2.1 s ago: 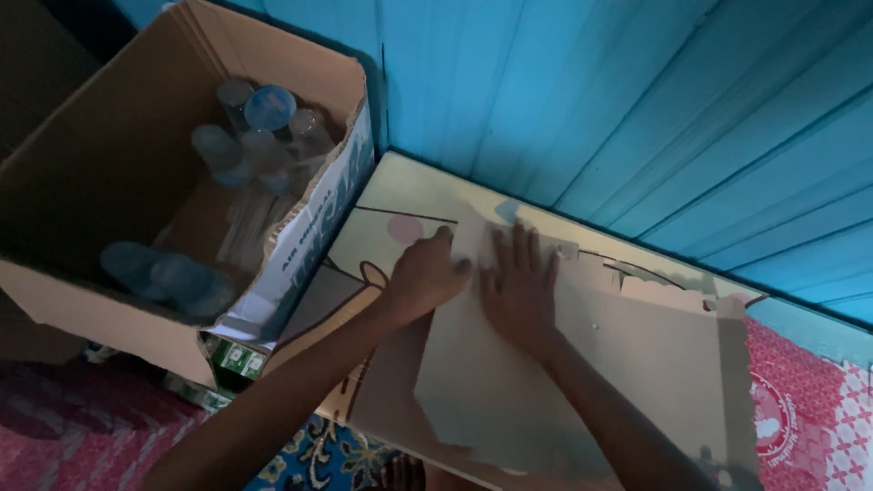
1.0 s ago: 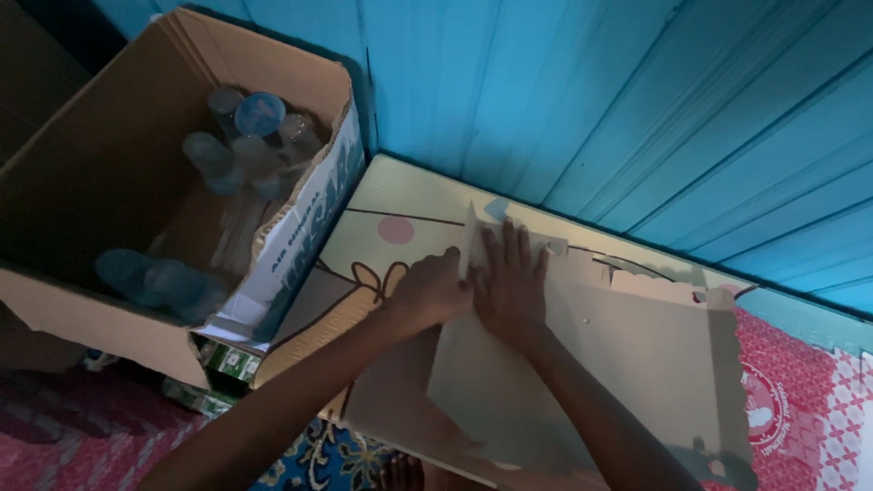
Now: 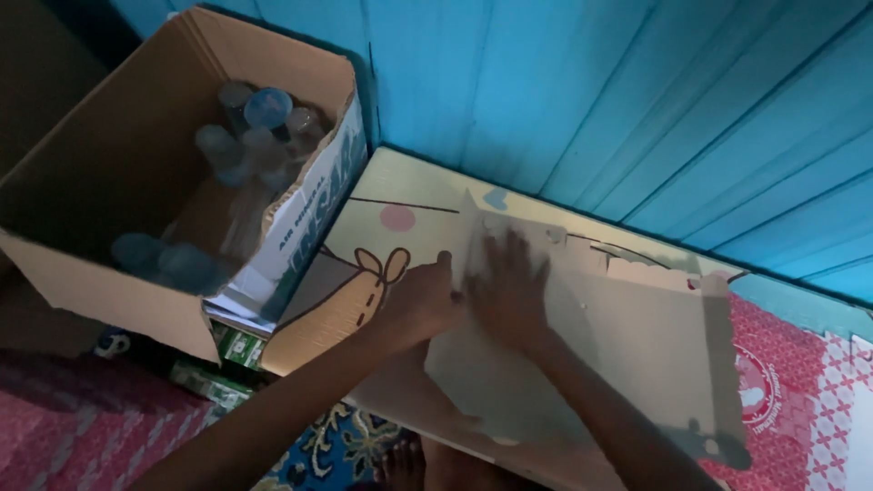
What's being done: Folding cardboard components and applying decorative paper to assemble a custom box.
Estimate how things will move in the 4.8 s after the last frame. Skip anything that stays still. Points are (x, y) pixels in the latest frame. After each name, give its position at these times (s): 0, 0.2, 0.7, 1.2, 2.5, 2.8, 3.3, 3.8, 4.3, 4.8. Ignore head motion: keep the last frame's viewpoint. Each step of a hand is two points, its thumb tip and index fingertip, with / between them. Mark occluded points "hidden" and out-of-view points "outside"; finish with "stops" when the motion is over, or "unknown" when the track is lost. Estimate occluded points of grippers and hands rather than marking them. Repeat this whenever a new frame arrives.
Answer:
left hand: (450, 294)/(439, 260) (462, 296)/(453, 258) (469, 291)/(455, 264) (457, 376)/(436, 313) (463, 336)/(448, 281) (458, 342)/(449, 282) (449, 350)/(445, 278) (458, 351)/(450, 281) (464, 348)/(450, 282) (453, 329)/(443, 274)
right hand: (472, 275)/(484, 236) (472, 281)/(481, 243) (475, 283)/(483, 242) (473, 281)/(486, 246) (460, 305)/(475, 263) (461, 307)/(476, 266) (460, 324)/(470, 280) (444, 379)/(455, 322) (445, 384)/(453, 326) (449, 358)/(453, 312)

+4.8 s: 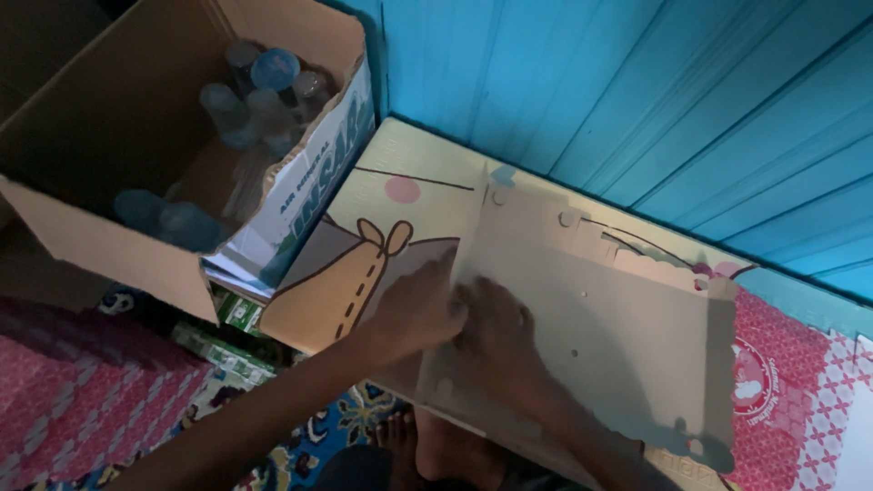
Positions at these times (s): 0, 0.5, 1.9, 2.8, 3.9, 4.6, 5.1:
left hand: (457, 307)/(450, 252) (480, 299)/(464, 234) (504, 277)/(492, 213) (506, 281)/(506, 219) (465, 285)/(461, 241) (471, 294)/(470, 245) (472, 304)/(464, 252)
right hand: (450, 336)/(458, 290) (451, 315)/(467, 264) (484, 268)/(494, 216) (488, 273)/(492, 222) (468, 295)/(476, 256) (464, 304)/(471, 259) (463, 313)/(472, 259)

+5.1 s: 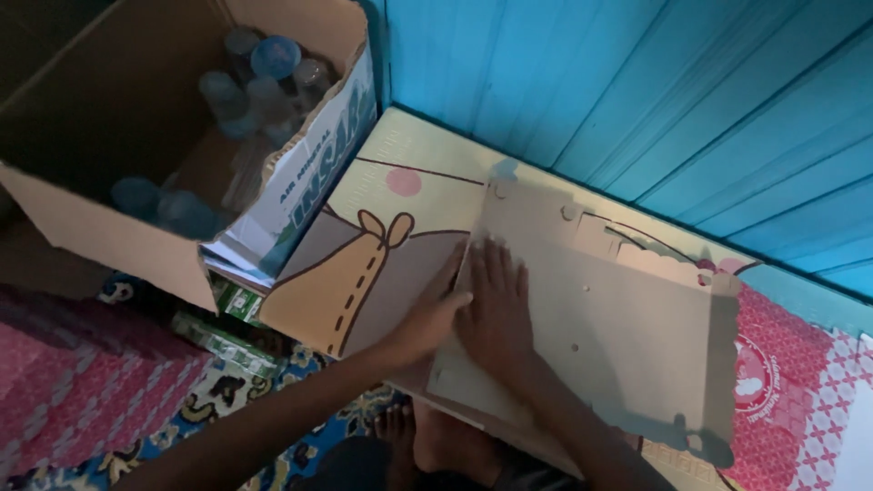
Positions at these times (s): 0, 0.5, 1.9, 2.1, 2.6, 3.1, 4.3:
die-cut cardboard box blank with scalloped edge: (577, 318) (577, 318) (576, 318) (573, 317) (573, 319) (587, 344) (613, 341)
left hand: (471, 295)/(464, 243) (439, 318)/(449, 277) (468, 335)/(473, 275) (469, 347)/(477, 279) (427, 328)/(437, 255) (428, 329)/(460, 313) (551, 467)/(554, 459)
right hand: (462, 304)/(472, 250) (458, 351)/(469, 296) (452, 359)/(464, 300) (448, 366)/(460, 306) (446, 350)/(462, 296) (628, 345)/(663, 304) (849, 340)/outside

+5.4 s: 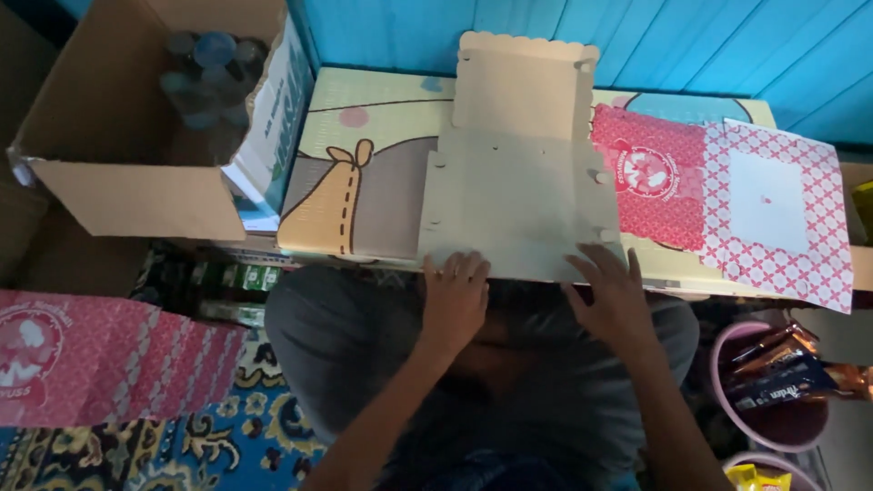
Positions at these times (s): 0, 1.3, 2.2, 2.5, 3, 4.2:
left hand: (484, 282)/(487, 264) (468, 261)/(475, 252) (474, 249)/(479, 245) (473, 237)/(470, 243) (477, 222)/(473, 225) (459, 230)/(453, 227)
right hand: (568, 287)/(571, 255) (585, 274)/(577, 254) (591, 263)/(575, 249) (592, 256)/(578, 245) (582, 251)/(579, 245) (591, 245)/(591, 245)

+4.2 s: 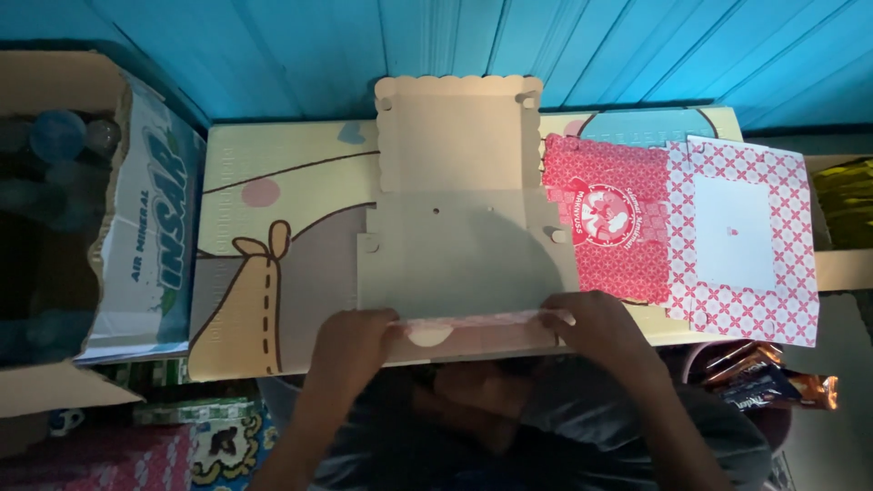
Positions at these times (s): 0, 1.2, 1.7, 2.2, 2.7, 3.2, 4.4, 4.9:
left hand: (398, 325)/(393, 312) (433, 330)/(435, 309) (443, 331)/(450, 315) (448, 317)/(452, 313) (436, 318)/(428, 305) (423, 330)/(419, 299) (408, 325)/(406, 311) (402, 329)/(403, 305)
right hand: (547, 318)/(547, 310) (514, 328)/(507, 311) (500, 341)/(495, 317) (486, 324)/(485, 309) (503, 328)/(505, 314) (516, 324)/(519, 306) (539, 317)/(542, 304) (538, 316)/(540, 303)

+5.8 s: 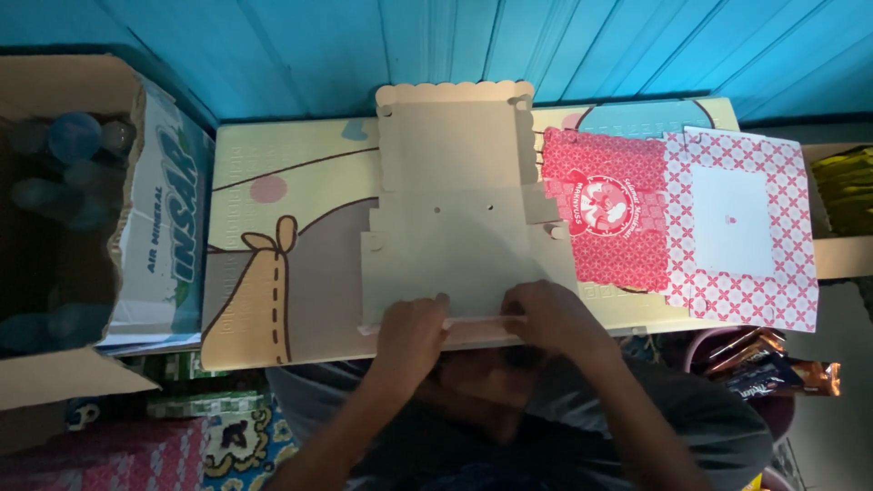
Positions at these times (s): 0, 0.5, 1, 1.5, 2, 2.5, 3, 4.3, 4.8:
die-cut cardboard box blank with scalloped edge: (464, 213) (456, 215) (458, 214) (461, 215) (461, 215) (462, 217) (462, 217) (452, 228) (424, 251)
left hand: (440, 323)/(439, 296) (455, 323)/(458, 291) (447, 321)/(444, 287) (432, 323)/(428, 288) (414, 324)/(414, 287) (405, 329)/(413, 289) (403, 328)/(409, 288) (368, 358)/(375, 321) (334, 373)/(293, 353)
right hand: (508, 325)/(510, 306) (489, 327)/(488, 304) (497, 322)/(497, 301) (521, 318)/(516, 295) (536, 316)/(531, 290) (547, 317)/(542, 297) (551, 313)/(543, 296) (538, 371)/(520, 351) (458, 425)/(439, 400)

